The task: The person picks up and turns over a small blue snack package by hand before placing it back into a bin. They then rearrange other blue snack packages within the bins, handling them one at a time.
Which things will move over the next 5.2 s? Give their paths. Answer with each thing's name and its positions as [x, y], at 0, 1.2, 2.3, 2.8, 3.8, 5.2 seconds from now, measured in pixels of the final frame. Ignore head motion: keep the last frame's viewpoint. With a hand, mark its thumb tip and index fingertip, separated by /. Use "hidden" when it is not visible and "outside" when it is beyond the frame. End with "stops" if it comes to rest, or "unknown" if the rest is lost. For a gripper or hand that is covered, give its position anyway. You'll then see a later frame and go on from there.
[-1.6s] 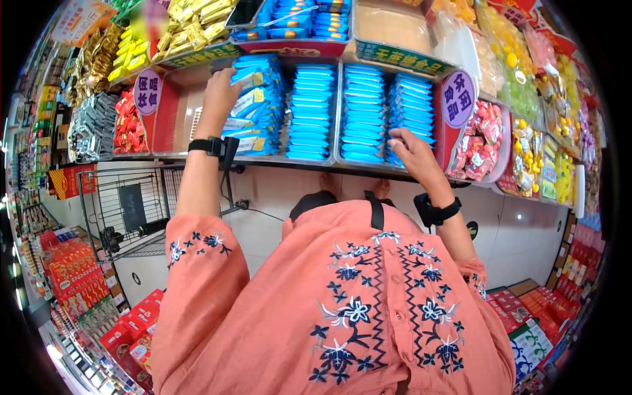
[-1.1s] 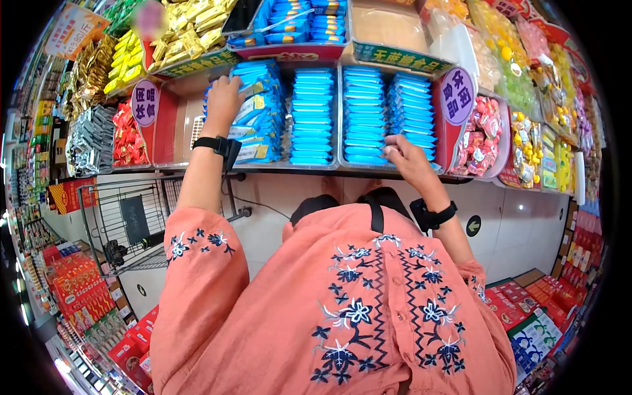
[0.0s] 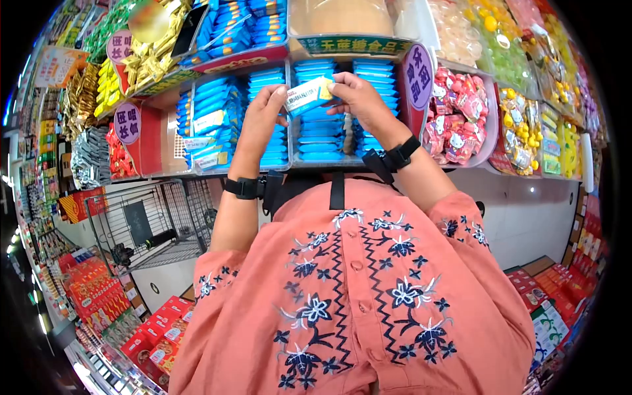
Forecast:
small blue snack package: [308, 96] [314, 70] [314, 68] [308, 64] [314, 66] [311, 57]
left hand: [283, 90]/[289, 90] [293, 63]/[294, 63] [294, 60]/[295, 59] [285, 58]/[286, 56] [295, 68]/[290, 61] [288, 75]/[283, 68]
right hand: [329, 84]/[324, 84] [334, 62]/[332, 63] [334, 63]/[332, 65] [330, 55]/[327, 57] [337, 68]/[338, 65] [341, 59]/[339, 57]

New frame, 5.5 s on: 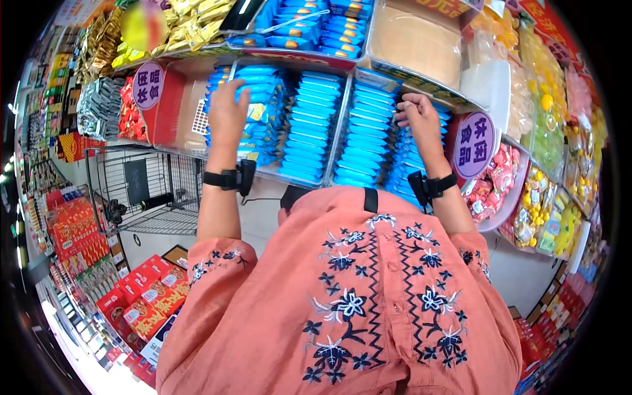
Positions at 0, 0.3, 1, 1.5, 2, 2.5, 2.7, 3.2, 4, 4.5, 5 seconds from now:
small blue snack package: hidden [258, 72] [255, 66] [342, 103] [356, 105] [348, 124] [350, 125] [352, 118] [356, 108] [356, 108] [267, 68]
left hand: [248, 91]/[242, 82] [258, 80]/[240, 67] [256, 70]/[251, 64] [325, 119]/[330, 112] [327, 125]/[335, 118] [352, 96]/[352, 92] [357, 95]/[356, 92] [349, 90]/[348, 85] [341, 107]/[339, 107] [342, 112]/[340, 108] [254, 77]/[250, 66]
right hand: [406, 103]/[403, 97] [396, 103]/[393, 98] [398, 111]/[393, 106] [378, 87]/[359, 85] [393, 91]/[380, 82] [361, 126]/[353, 129] [374, 121]/[361, 117] [377, 104]/[369, 105] [385, 98]/[375, 98] [383, 100]/[374, 100] [378, 103]/[370, 99]

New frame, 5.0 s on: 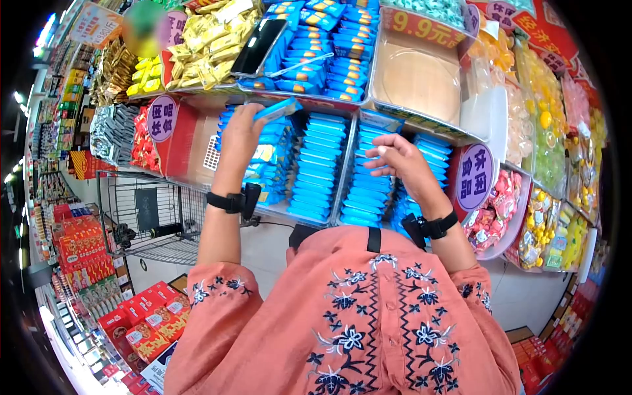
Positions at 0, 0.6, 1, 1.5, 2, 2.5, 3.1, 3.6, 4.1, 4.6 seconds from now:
small blue snack package: [276, 111] [264, 113] stops
small blue snack package: [260, 153] [260, 153] [260, 156] [292, 146] [358, 146] [359, 149] [355, 147] [278, 130] [255, 133] [255, 133]
left hand: [264, 120]/[260, 110] [250, 135]/[246, 121] [275, 166]/[258, 150] [299, 157]/[293, 137] [357, 169]/[359, 141] [330, 146]/[332, 136] [332, 147]/[332, 137] [265, 132]/[266, 135] [261, 160]/[248, 155] [267, 170]/[254, 155]
right hand: [380, 147]/[373, 142] [382, 150]/[376, 147] [379, 150]/[372, 147] [364, 151]/[348, 153] [377, 155]/[363, 139] [386, 163]/[368, 147] [384, 160]/[368, 148] [377, 158]/[365, 153] [375, 159]/[363, 157] [374, 163]/[364, 161]

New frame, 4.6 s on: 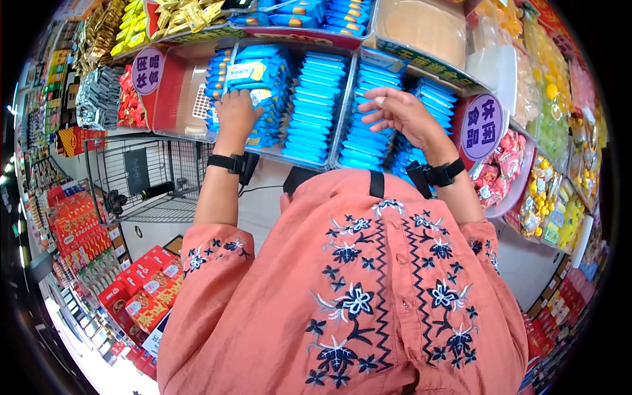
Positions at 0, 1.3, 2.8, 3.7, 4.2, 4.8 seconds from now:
small blue snack package: [251, 139] [251, 139] [251, 139] [230, 118] [218, 120] [229, 117]
left hand: [260, 111]/[246, 96] [253, 114]/[246, 95] [309, 103]/[301, 91] [223, 113]/[210, 103] [205, 113]/[207, 107] [208, 112]/[211, 102]
right hand: [379, 97]/[366, 96] [379, 98]/[368, 96] [410, 77]/[410, 77] [422, 92]/[418, 89] [415, 98]/[407, 96] [406, 99]/[399, 98]

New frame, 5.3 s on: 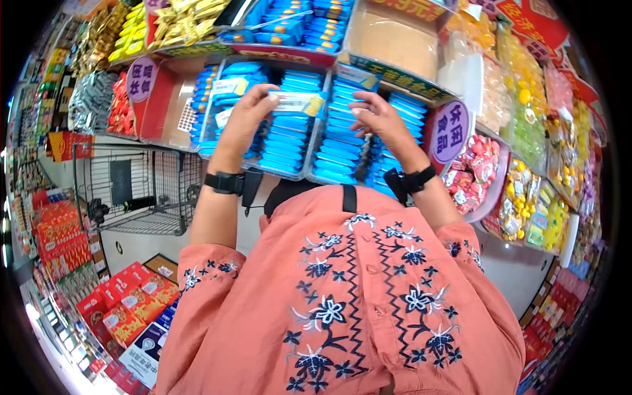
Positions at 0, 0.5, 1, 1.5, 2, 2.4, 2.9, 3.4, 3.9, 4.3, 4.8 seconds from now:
small blue snack package: [296, 104] [356, 84] [354, 83] [357, 78] stops
small blue snack package: hidden hidden hidden hidden [227, 143] [227, 139] [273, 102] [322, 88] [325, 85] stops
left hand: [275, 96]/[279, 91] [341, 76]/[341, 66] [337, 84]/[330, 71] [216, 131]/[208, 118] [219, 147]/[216, 133] [221, 144]/[217, 134] [268, 101]/[269, 95] [300, 85]/[306, 85] [303, 79]/[307, 81] stops
right hand: [355, 110]/[354, 97] [373, 88]/[374, 85] [367, 88]/[374, 85] [379, 84]/[384, 83] [369, 93]/[372, 90] [367, 98]/[368, 94] [327, 89]/[322, 85] [343, 81]/[334, 81] [347, 79]/[339, 79] stops

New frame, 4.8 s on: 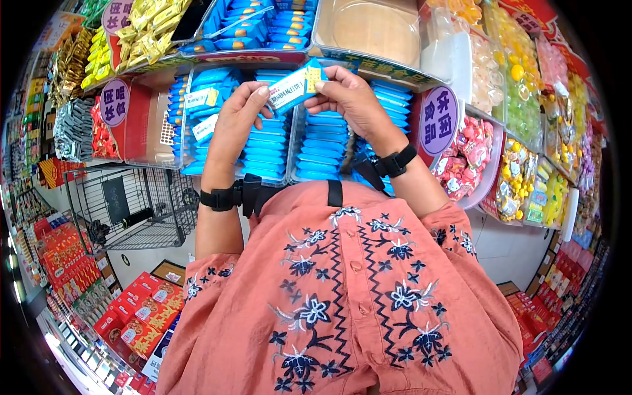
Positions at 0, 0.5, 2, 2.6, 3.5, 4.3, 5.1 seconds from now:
small blue snack package: [295, 87] [302, 87] [329, 81] stops
small blue snack package: hidden hidden hidden [198, 157] [288, 81] [298, 94] [329, 93]
left hand: [265, 90]/[271, 88] [272, 86]/[277, 85] [236, 115]/[223, 99] [197, 165]/[191, 155] [259, 97]/[264, 87] [278, 103]/[278, 93] [318, 86]/[312, 64]
right hand: [320, 81]/[312, 78] [323, 83]/[318, 80] [356, 78]/[363, 71] [343, 82]/[343, 77] [316, 71]/[308, 71] [318, 91]/[312, 87] [344, 92]/[355, 76]

